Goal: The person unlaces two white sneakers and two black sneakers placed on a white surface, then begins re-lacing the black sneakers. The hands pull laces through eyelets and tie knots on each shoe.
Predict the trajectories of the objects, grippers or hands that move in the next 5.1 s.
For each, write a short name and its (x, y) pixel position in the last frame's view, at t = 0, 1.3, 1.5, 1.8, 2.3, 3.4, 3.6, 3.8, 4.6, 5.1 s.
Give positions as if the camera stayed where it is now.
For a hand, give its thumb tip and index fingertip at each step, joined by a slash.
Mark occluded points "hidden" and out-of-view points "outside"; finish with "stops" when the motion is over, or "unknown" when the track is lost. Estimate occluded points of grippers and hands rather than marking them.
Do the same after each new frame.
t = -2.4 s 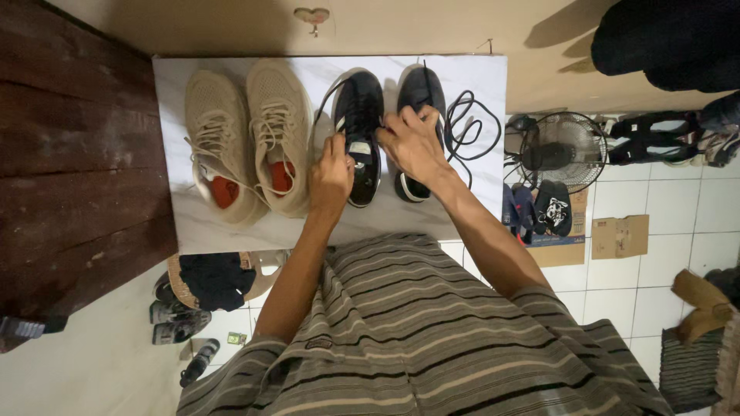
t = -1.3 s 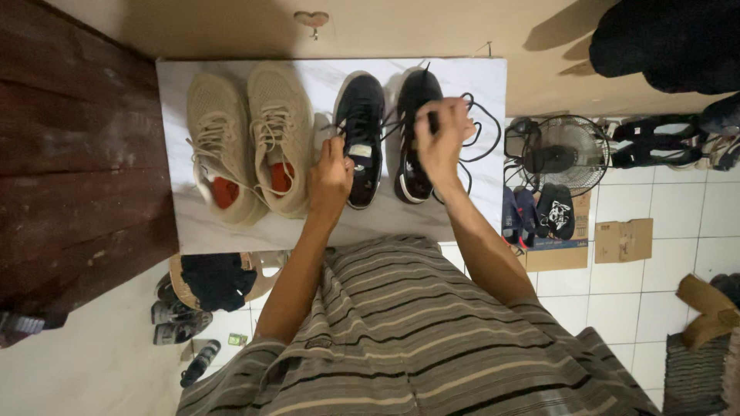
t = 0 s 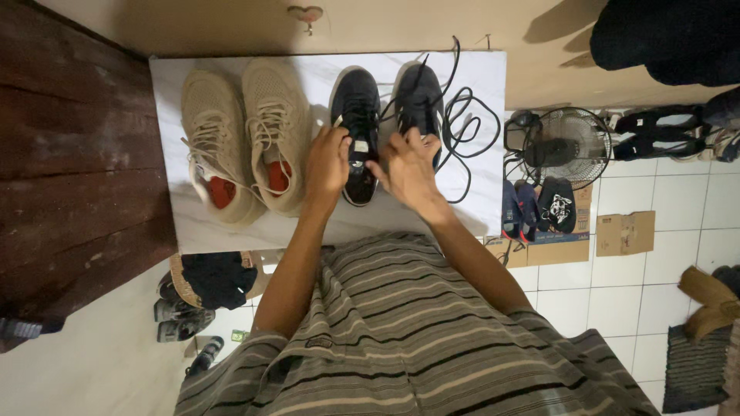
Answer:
black shoelace: (365, 116) (362, 114) (358, 113) (349, 117) (353, 115) (359, 110) (359, 109) (360, 111) (362, 113) (381, 112)
left hand: (346, 138)/(345, 135) (330, 137)/(331, 127) (332, 132)/(330, 127) (294, 115)/(289, 106) (323, 133)/(323, 126) (343, 157)/(336, 124) stops
right hand: (373, 163)/(384, 155) (377, 159)/(382, 152) (377, 159)/(381, 151) (376, 158)/(380, 150) (376, 158)/(380, 152) (382, 123)/(378, 119) (380, 114)/(381, 110) (381, 126)/(383, 114) (387, 134)/(381, 123) (406, 127)/(401, 107)

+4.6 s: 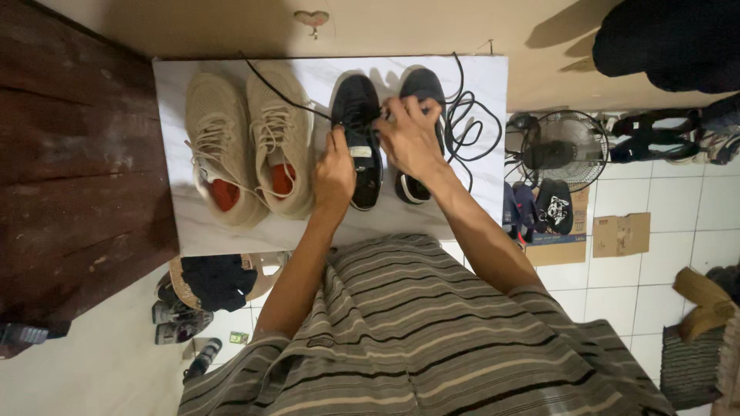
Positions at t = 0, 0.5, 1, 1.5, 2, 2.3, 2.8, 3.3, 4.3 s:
black shoelace: (361, 117) (379, 116) (394, 111) (393, 111) (380, 113) (380, 114) (373, 118) (368, 122) (346, 117)
left hand: (344, 162)/(338, 130) (343, 159)/(337, 130) (344, 156)/(335, 130) (345, 139)/(342, 132) (348, 128)/(343, 128) (346, 114)/(341, 115) (331, 109)/(330, 101) (339, 126)/(331, 133) (278, 105)/(274, 91)
right hand: (385, 138)/(379, 126) (404, 130)/(399, 110) (456, 89)/(458, 89) (419, 119)/(421, 116) (378, 163)/(385, 157) stops

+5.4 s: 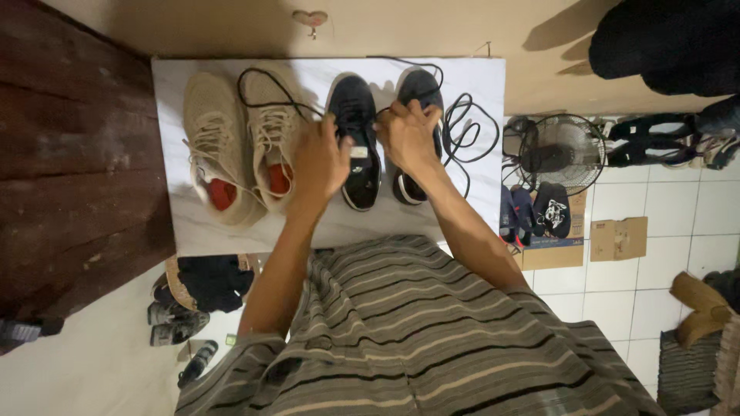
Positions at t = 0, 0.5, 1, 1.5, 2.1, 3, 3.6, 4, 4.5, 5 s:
black shoelace: (355, 118) (355, 117) (354, 117) (357, 115) (357, 119) (368, 114) (367, 115) (388, 111) (396, 109) (412, 99)
left hand: (344, 138)/(329, 115) (343, 156)/(335, 122) (343, 153)/(334, 122) (342, 153)/(334, 123) stops
right hand: (376, 128)/(380, 125) (379, 123)/(374, 118) (373, 126)/(375, 123) (382, 119)/(379, 112) (383, 130)/(375, 126) (395, 121)/(395, 112) (387, 126)/(384, 120) (418, 110)/(415, 94) (425, 100)/(423, 98) (460, 90)/(457, 91)

